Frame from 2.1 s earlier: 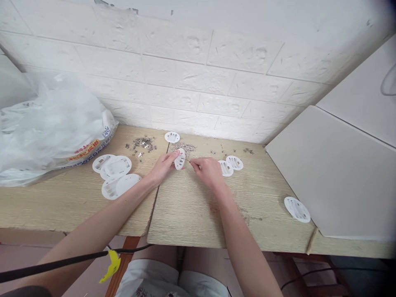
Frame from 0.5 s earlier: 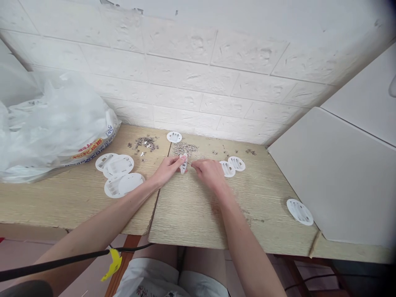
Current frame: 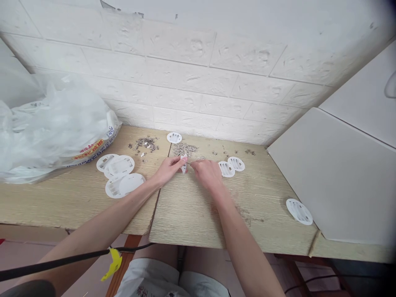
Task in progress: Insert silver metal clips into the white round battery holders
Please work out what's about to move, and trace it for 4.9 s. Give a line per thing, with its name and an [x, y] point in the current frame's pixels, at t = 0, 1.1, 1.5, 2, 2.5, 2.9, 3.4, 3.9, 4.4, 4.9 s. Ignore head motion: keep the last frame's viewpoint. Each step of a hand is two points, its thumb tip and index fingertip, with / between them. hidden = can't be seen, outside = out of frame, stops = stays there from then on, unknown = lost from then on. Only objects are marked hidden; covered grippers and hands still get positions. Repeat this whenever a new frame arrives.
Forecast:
white round battery holder: [184, 164] [181, 162] [185, 176] [182, 197] [181, 196] [184, 180] [213, 171] [251, 186] [296, 204] [296, 204]
white round battery holder: [226, 170] [226, 170] [226, 170] [226, 170] [226, 170] [226, 170] [226, 170] [226, 170] [226, 170] [201, 174]
thin metal hand tool: [191, 164] [190, 164] [204, 156] [205, 156] [201, 157] [198, 155] [217, 163] [237, 171] [258, 180] [206, 175]
left hand: [187, 158]/[187, 167] [179, 158]/[182, 159] [183, 169]/[185, 169] [180, 190]/[178, 190] [178, 190]/[179, 189] [183, 174]/[182, 173] [190, 168]/[189, 165] [193, 176]/[194, 172] [193, 174]/[192, 173] [184, 165]/[186, 165]
right hand: [197, 167]/[195, 172] [185, 163]/[184, 161] [197, 153]/[195, 157] [199, 152]/[200, 164] [195, 153]/[195, 164] [194, 157]/[194, 152] [224, 171]/[223, 174] unknown

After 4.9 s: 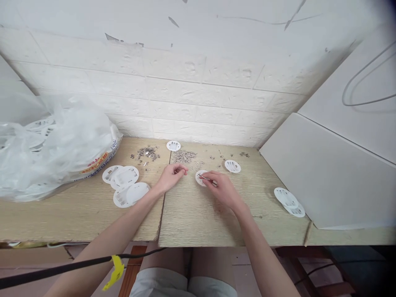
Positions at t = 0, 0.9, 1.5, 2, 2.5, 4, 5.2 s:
white round battery holder: [203, 178] [193, 181] [183, 169] [188, 166] [184, 169] [192, 173] [193, 173]
thin metal hand tool: [207, 179] [202, 164] [198, 169] [199, 170] [201, 163] [203, 164] [200, 166]
left hand: [186, 171]/[188, 171] [189, 175]/[187, 175] [189, 167]/[184, 160] [187, 162]/[191, 159] [184, 158]/[191, 163] [196, 177]/[196, 164] [197, 177]/[197, 166]
right hand: [205, 177]/[200, 179] [200, 164]/[199, 166] [192, 170]/[192, 173] [192, 169]/[194, 172] [196, 165]/[197, 169] [198, 167]/[198, 171] [196, 168]/[198, 172]

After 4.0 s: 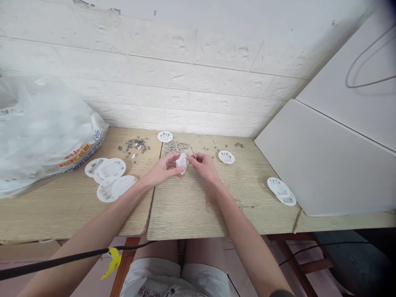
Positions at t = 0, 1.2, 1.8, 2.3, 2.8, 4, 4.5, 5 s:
left hand: [186, 169]/[187, 156] [187, 169]/[188, 157] [187, 169]/[189, 158] [181, 160]/[179, 156] [182, 161]/[180, 163] [185, 165]/[187, 153] stops

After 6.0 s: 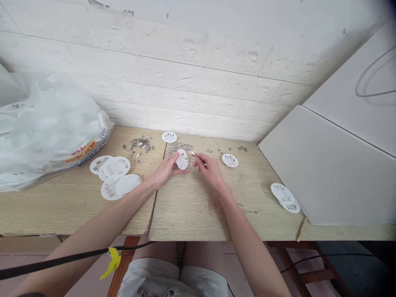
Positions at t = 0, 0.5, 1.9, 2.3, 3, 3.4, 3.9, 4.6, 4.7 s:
thin metal hand tool: [197, 158] [193, 162] [191, 163] [191, 163] [192, 164] [191, 164] [189, 163] stops
left hand: [180, 152]/[187, 157] [178, 150]/[184, 156] [186, 159]/[188, 166] [187, 160]/[187, 167] [182, 155]/[186, 161] [184, 156]/[186, 163] [186, 159]/[187, 166] [182, 155]/[183, 163] [180, 153]/[183, 162]
right hand: [197, 159]/[190, 156] [197, 165]/[188, 161] [197, 166]/[190, 166] [197, 167]/[190, 168] [196, 166]/[191, 169] [196, 166]/[190, 169] [194, 168]/[190, 169] [193, 167]/[186, 167] [193, 167]/[186, 166]

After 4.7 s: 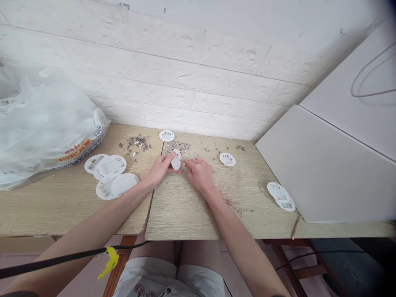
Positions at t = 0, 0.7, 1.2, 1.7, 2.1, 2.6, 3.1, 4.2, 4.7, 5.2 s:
white round battery holder: [176, 160] [177, 160] [177, 160] [178, 162] [178, 163] [179, 165] [180, 166] [182, 192] [180, 172] [178, 169]
thin metal hand tool: [185, 162] [185, 163] [187, 162] [186, 162] [185, 162] [194, 162] [189, 165] [200, 156] [211, 154] [215, 156]
left hand: [178, 152]/[181, 161] [178, 152]/[181, 160] [179, 153]/[182, 161] [182, 158]/[182, 166] [183, 158]/[183, 162] [180, 161]/[179, 157] [177, 161]/[180, 162] [179, 184]/[181, 183] [180, 164]/[180, 167] [181, 161]/[182, 165]
right hand: [190, 166]/[183, 165] [191, 165]/[185, 166] [191, 165]/[185, 167] [192, 167]/[184, 167] [190, 166]/[184, 167] [187, 160]/[186, 159] [185, 163]/[183, 163] [199, 155]/[198, 153] [213, 156]/[212, 158] [213, 158]/[211, 158]

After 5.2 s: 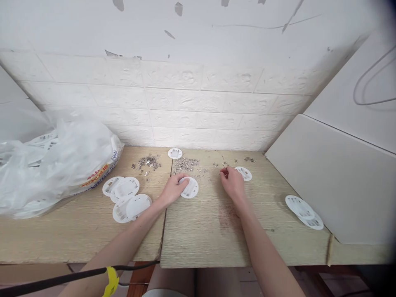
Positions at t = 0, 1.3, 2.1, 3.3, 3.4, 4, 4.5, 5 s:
thin metal hand tool: [224, 171] [210, 170] [202, 175] [198, 180] [198, 180] [199, 182] [205, 175] [202, 178]
left hand: [191, 179]/[192, 182] [193, 181]/[192, 173] [191, 181]/[192, 181] [190, 182]/[192, 182] [191, 182]/[192, 183] [190, 184]/[190, 183] [191, 182]/[190, 177] [194, 184]/[196, 177]
right hand: [223, 173]/[220, 173] [200, 177]/[200, 174] [195, 182]/[193, 180] [193, 184]/[195, 186] [193, 184]/[195, 186] [193, 186]/[192, 185] [200, 176]/[200, 175] [199, 178]/[198, 179]

